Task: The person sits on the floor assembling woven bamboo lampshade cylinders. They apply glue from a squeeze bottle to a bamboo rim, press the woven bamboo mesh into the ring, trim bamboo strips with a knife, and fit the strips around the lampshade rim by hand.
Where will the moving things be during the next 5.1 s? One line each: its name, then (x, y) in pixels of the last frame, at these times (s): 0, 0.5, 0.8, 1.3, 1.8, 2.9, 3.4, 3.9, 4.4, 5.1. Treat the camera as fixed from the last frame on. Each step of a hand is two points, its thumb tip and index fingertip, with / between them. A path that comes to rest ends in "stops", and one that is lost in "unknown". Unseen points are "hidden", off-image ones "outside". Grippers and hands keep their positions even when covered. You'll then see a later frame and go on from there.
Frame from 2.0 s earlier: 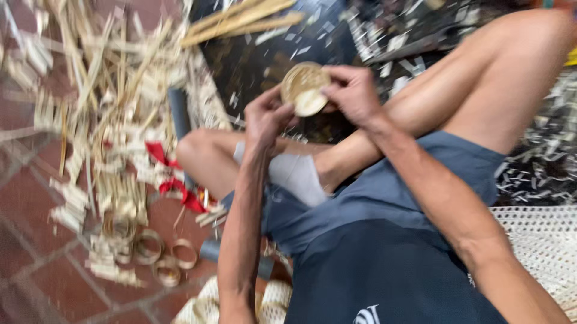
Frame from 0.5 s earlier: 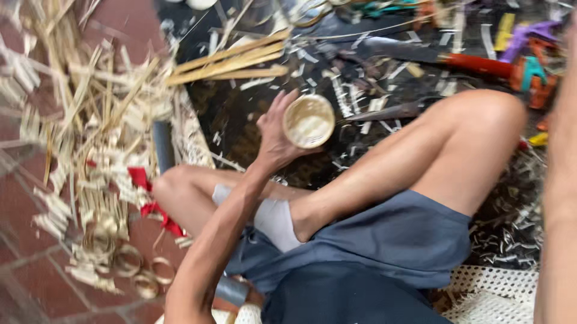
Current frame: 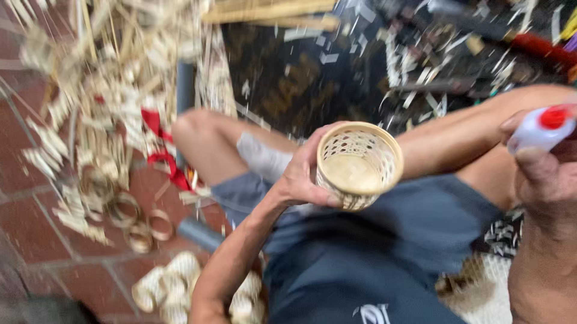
woven bamboo lampshade cylinder: (358, 165) (329, 225) (330, 227) (335, 227) (337, 224) (336, 217) (312, 211) (314, 207) (314, 201) (323, 193)
glue squeeze bottle with red cap: (543, 131) (424, 204) (421, 206) (432, 206) (446, 212) (387, 222) (455, 210) (445, 208) (455, 203) (468, 201)
left hand: (338, 203)/(344, 127) (308, 277)/(316, 186) (310, 282)/(316, 188) (321, 280)/(317, 189) (329, 269)/(318, 178) (335, 256)/(315, 176) (322, 227)/(279, 178) (326, 235)/(281, 172) (333, 246)/(280, 168) (333, 249)/(296, 160)
right hand: (527, 158)/(536, 132) (417, 220)/(428, 180) (411, 221)/(420, 181) (428, 229)/(417, 182) (432, 236)/(423, 180) (382, 241)/(369, 196) (440, 225)/(443, 178) (432, 220)/(437, 179) (443, 218)/(444, 173) (457, 217)/(453, 175)

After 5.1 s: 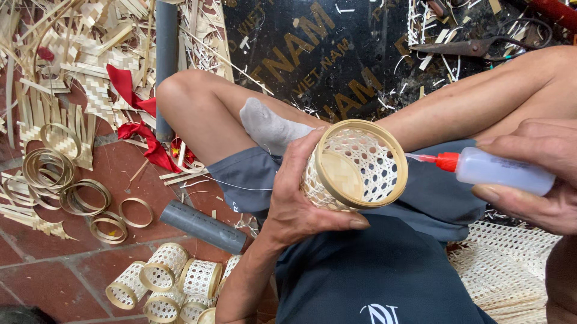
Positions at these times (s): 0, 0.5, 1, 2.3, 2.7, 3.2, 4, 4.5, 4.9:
woven bamboo lampshade cylinder: (355, 167) (341, 166) (341, 169) (376, 168) (371, 175) (376, 179) (361, 213) (345, 237) (341, 237)
glue squeeze bottle with red cap: (498, 171) (507, 209) (479, 206) (462, 168) (483, 204) (448, 211) (458, 215) (359, 205) (357, 202)
left hand: (365, 226)/(324, 130) (349, 178)/(300, 136) (347, 170)/(297, 153) (390, 212)/(337, 141) (343, 230)/(350, 131) (352, 234)/(355, 140) (332, 259)/(343, 157) (323, 289)/(353, 179) (329, 286)/(347, 180)
right hand: (482, 187)/(484, 145) (493, 228)/(487, 184) (462, 229)/(473, 177) (452, 183)/(462, 149) (460, 228)/(473, 170) (430, 236)/(438, 181) (455, 237)/(441, 189) (405, 252)/(405, 220) (399, 246)/(398, 212)

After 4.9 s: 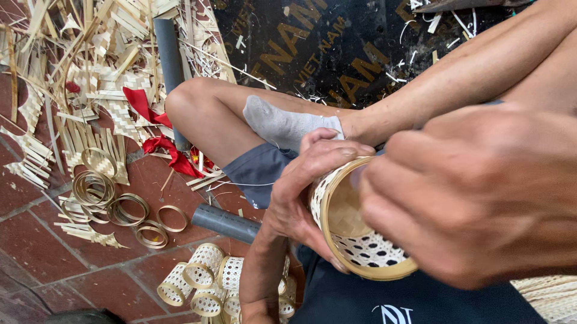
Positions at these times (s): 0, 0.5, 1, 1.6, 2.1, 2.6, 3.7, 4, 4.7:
woven bamboo lampshade cylinder: (350, 219) (347, 202) (347, 148) (349, 130) (327, 103) (294, 4) (287, 10) (289, 17) (314, 21)
glue squeeze bottle with red cap: (358, 178) (351, 176) (343, 173) (350, 148) (401, 51) outside (391, 18) (385, 24) outside
left hand: (344, 270)/(347, 157) (360, 250)/(316, 161) (340, 150)/(303, 145) (336, 136)/(294, 129) (353, 111)/(301, 73) (241, 33)/outside (246, 48)/outside (251, 49)/(279, 7) (276, 42)/(318, 10)
right hand: (410, 221)/(403, 184) (424, 226)/(403, 182) (408, 216)/(392, 164) (390, 197)/(418, 168) (393, 138)/(408, 100) outside (397, 38)/outside (386, 42)/(392, 2) (363, 2)/outside

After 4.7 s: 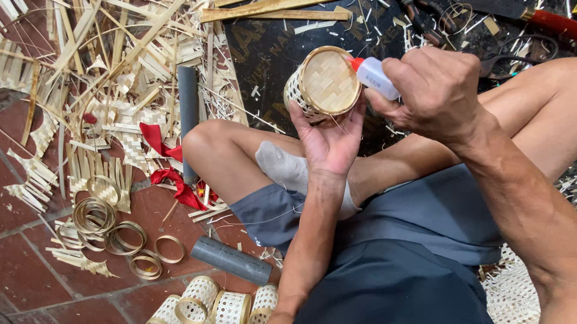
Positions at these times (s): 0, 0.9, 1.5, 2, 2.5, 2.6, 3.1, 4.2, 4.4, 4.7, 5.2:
woven bamboo lampshade cylinder: (323, 86) (310, 90) (331, 84) (323, 92) (343, 97) (346, 101) (364, 142) (354, 85) (353, 79) (355, 76) (363, 76)
glue squeeze bottle with red cap: (376, 77) (387, 97) hidden hidden hidden hidden hidden hidden hidden hidden hidden
left hand: (289, 102)/(327, 75) (281, 115)/(306, 75) (292, 81)/(334, 68) (293, 86)/(328, 85) (319, 91)/(313, 95) (335, 86)/(327, 88) (351, 127)/(345, 118) (342, 100)/(327, 90) (345, 99)/(327, 88) (345, 98)/(327, 80) (338, 91)/(328, 72)
right hand: (368, 84)/(392, 68) (393, 112)/(408, 74) (525, 19)/outside (459, 58)/(458, 44) (365, 79)/(365, 73) (359, 86)/(360, 78) (370, 128)/(371, 118) (376, 97)/(383, 88) (372, 91)/(378, 87) (376, 88)/(381, 85) (387, 75)/(391, 74)

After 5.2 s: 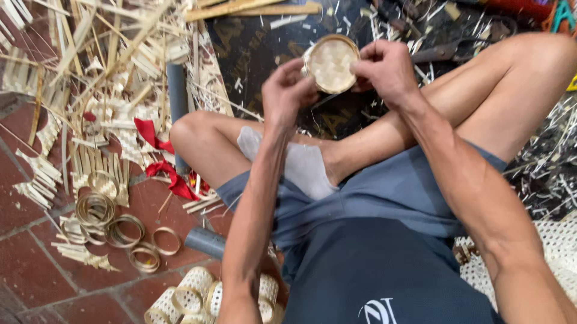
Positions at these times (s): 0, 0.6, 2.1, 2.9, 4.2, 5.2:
woven bamboo lampshade cylinder: (332, 65) (368, 123) (360, 117) (353, 109) (312, 108) (313, 96)
glue squeeze bottle with red cap: hidden hidden (429, 81) (423, 73) (451, 78) (384, 109)
left hand: (309, 79)/(300, 63) (354, 123)/(367, 105) (354, 122)/(361, 107) (315, 124)/(359, 106) (322, 139)/(283, 88) (312, 121)/(312, 91)
right hand: (354, 63)/(358, 62) (390, 76)/(384, 82) (433, 95)/(425, 57) (419, 93)/(410, 54) (435, 94)/(440, 56) (372, 109)/(389, 85)

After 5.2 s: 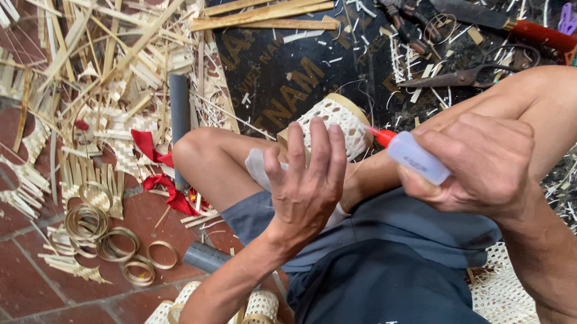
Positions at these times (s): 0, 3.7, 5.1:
left hand: (329, 154)/(332, 125) (293, 155)/(286, 153) (361, 165)/(365, 153)

